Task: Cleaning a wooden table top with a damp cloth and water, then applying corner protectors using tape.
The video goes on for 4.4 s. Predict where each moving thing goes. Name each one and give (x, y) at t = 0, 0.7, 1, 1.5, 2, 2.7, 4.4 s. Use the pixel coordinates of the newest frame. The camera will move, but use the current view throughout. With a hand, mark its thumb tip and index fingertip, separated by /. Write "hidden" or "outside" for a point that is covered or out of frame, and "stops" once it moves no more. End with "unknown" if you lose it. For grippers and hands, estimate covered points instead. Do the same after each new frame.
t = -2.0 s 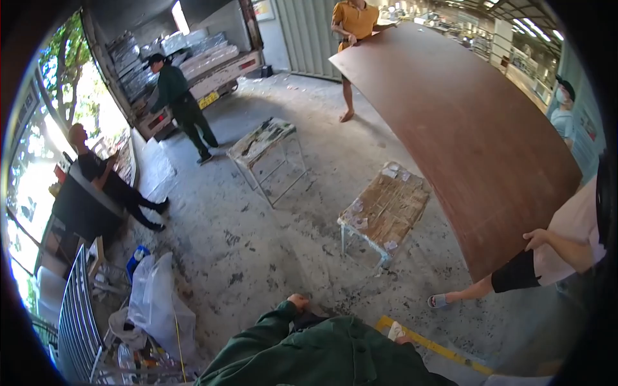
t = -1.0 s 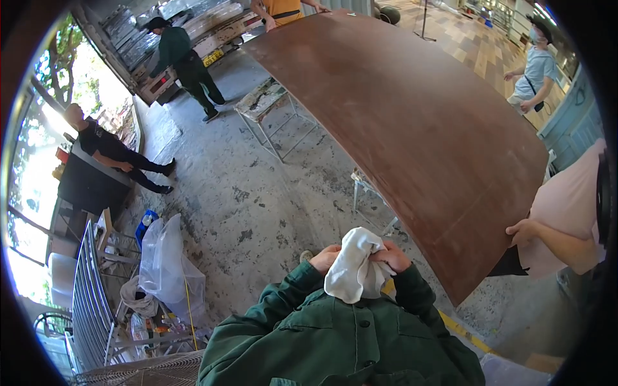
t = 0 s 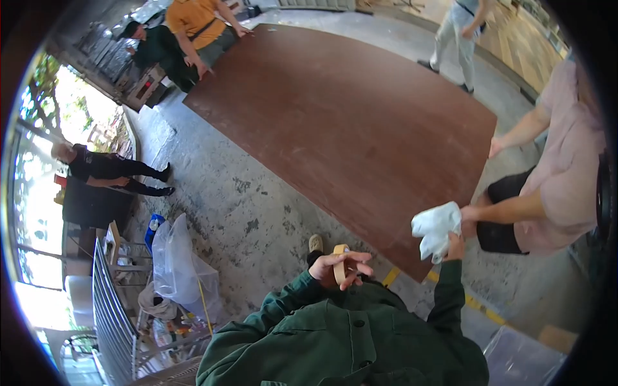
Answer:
white cleaning cloth: (436, 229) (387, 246) (304, 197) (425, 266) (392, 202) (399, 205) (398, 205)
roll of beige tape: (341, 265) (245, 218) (247, 199) (290, 188) (323, 196) (374, 174) (407, 195)
left hand: (341, 257)/(369, 255) (242, 209)/(259, 211) (245, 189)/(259, 195) (292, 190)/(291, 196) (328, 206)/(325, 208) (382, 190)/(376, 189) (533, 21)/(532, 21)
right hand: (449, 233)/(450, 224) (365, 231)/(386, 236) (290, 197)/(293, 186) (419, 254)/(431, 257) (383, 203)/(390, 195) (400, 210)/(412, 201) (465, 315)/(474, 312)

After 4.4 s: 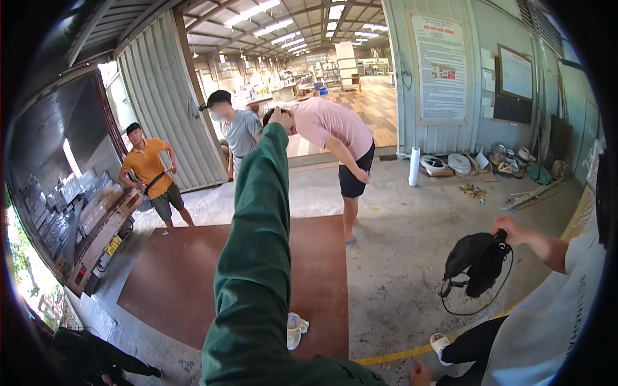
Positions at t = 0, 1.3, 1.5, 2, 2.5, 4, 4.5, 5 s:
white cleaning cloth: (295, 331) (295, 331) (295, 331) (295, 331) (295, 331) (257, 355) (442, 378) (258, 367)
roll of beige tape: (293, 322) (293, 322) (293, 322) (293, 322) (289, 318) (243, 327) (255, 353) (232, 363)
left hand: (284, 129)/(286, 127) (283, 175)/(279, 164) (287, 274)/(286, 273) (274, 331)/(270, 330) (286, 325)/(284, 322) (228, 333)/(237, 333) (244, 360)/(248, 363) (224, 370)/(235, 368)
right hand: (408, 367)/(417, 358) (395, 374)/(402, 367) (392, 373)/(397, 367) (327, 347)/(329, 348) (309, 332)/(311, 330) (253, 360)/(249, 357) (444, 374)/(449, 373) (252, 376)/(246, 366)

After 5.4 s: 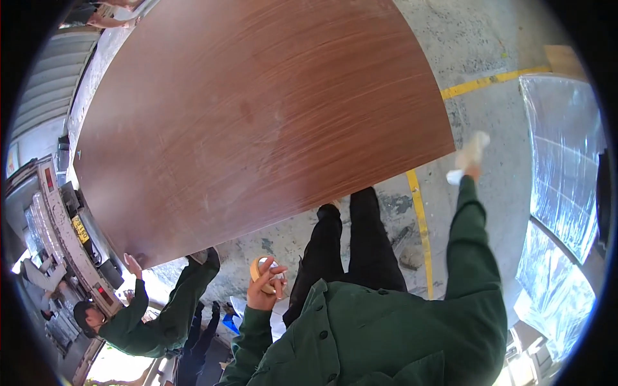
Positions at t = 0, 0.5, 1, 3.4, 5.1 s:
white cleaning cloth: (469, 156) (408, 83) (226, 292) outside (255, 51)
roll of beige tape: (267, 275) (257, 294) (210, 327) (317, 38) (323, 41)
left hand: (262, 279)/(266, 262) (271, 288)/(278, 272) (215, 329)/(216, 318) (314, 44)/(304, 49) (315, 62)/(310, 76)
right hand: (458, 163)/(460, 162) (386, 86)/(393, 71) (217, 292)/(217, 288) outside (272, 51)/(253, 59)

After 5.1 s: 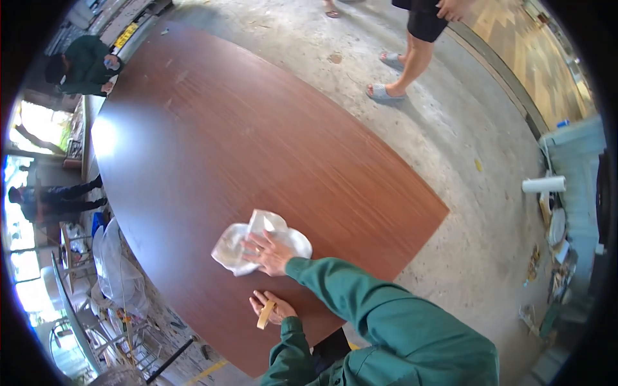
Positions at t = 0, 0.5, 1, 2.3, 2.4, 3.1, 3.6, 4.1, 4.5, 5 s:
white cleaning cloth: (260, 243) (467, 224) (329, 241) (476, 178) (462, 165) (361, 239) (273, 350) (202, 273) (376, 85) (191, 226)
roll of beige tape: (266, 314) (261, 321) (270, 311) (272, 308) (261, 316) (275, 302) (247, 376) (218, 321) (226, 262) (226, 274)
left hand: (267, 294)/(255, 292) (260, 300)/(249, 299) (268, 291)/(258, 289) (276, 284)/(267, 282) (259, 297)/(251, 295) (271, 286)/(259, 283) (248, 367)/(245, 361) (222, 306)/(209, 306) (230, 245)/(222, 244) (231, 260)/(223, 255)
right hand: (258, 265)/(244, 253) (478, 201)/(476, 205) (322, 268)/(310, 250) (483, 155)/(484, 154) (458, 154)/(462, 147) (348, 255)/(345, 235) (276, 365)/(266, 359) (218, 301)/(206, 292) (366, 102)/(368, 87) (189, 250)/(180, 242)

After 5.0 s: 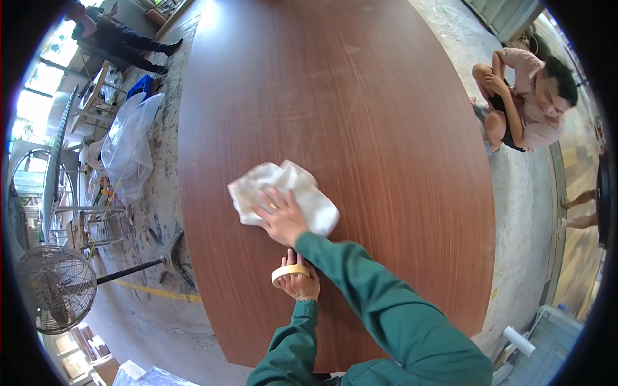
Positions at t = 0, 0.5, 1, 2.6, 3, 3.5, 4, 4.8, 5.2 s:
white cleaning cloth: (282, 198) (492, 190) (281, 189) (463, 353) (444, 323) (404, 295) (425, 182) (298, 231) (237, 308)
roll of beige tape: (291, 274) (285, 277) (296, 275) (292, 258) (293, 282) (285, 291) (288, 295) (268, 317) (204, 337)
left hand: (306, 263)/(299, 252) (299, 266)/(292, 255) (311, 264)/(306, 253) (312, 256)/(304, 242) (315, 281)/(306, 268) (305, 283)/(304, 274) (306, 286)/(305, 277) (286, 325)/(286, 321) (184, 365)/(180, 361)
right hand: (263, 222)/(256, 205) (480, 195)/(485, 188) (261, 214)/(255, 197) (484, 351)/(483, 346) (466, 319)/(462, 310) (390, 292)/(405, 275) (416, 170)/(425, 161) (282, 223)/(290, 203) (227, 309)/(229, 293)

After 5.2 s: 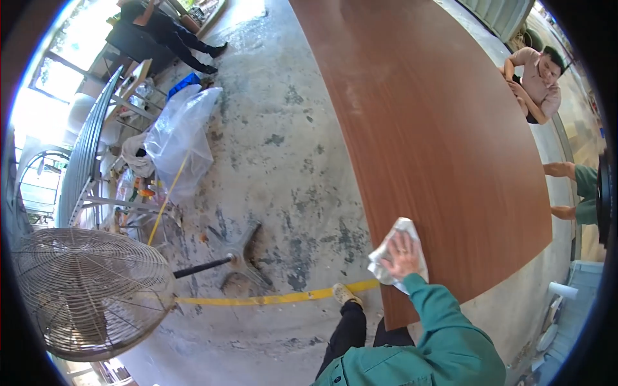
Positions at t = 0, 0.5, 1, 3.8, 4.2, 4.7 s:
white cleaning cloth: (399, 255) (421, 198) (378, 134) (418, 69) (286, 37) (425, 30)
roll of beige tape: (341, 318) (259, 354) (233, 242) (228, 68) (248, 50) (239, 36)
left hand: (279, 377)/(270, 374) (256, 346)/(247, 343) (250, 238)/(252, 246) (242, 75)/(238, 80) (229, 41)/(227, 47) (247, 36)/(242, 42)
right hand: (383, 264)/(389, 241) (415, 182)/(432, 174) (362, 132)/(378, 117) (422, 66)/(433, 69) (261, 18)/(262, 22) (420, 34)/(421, 27)

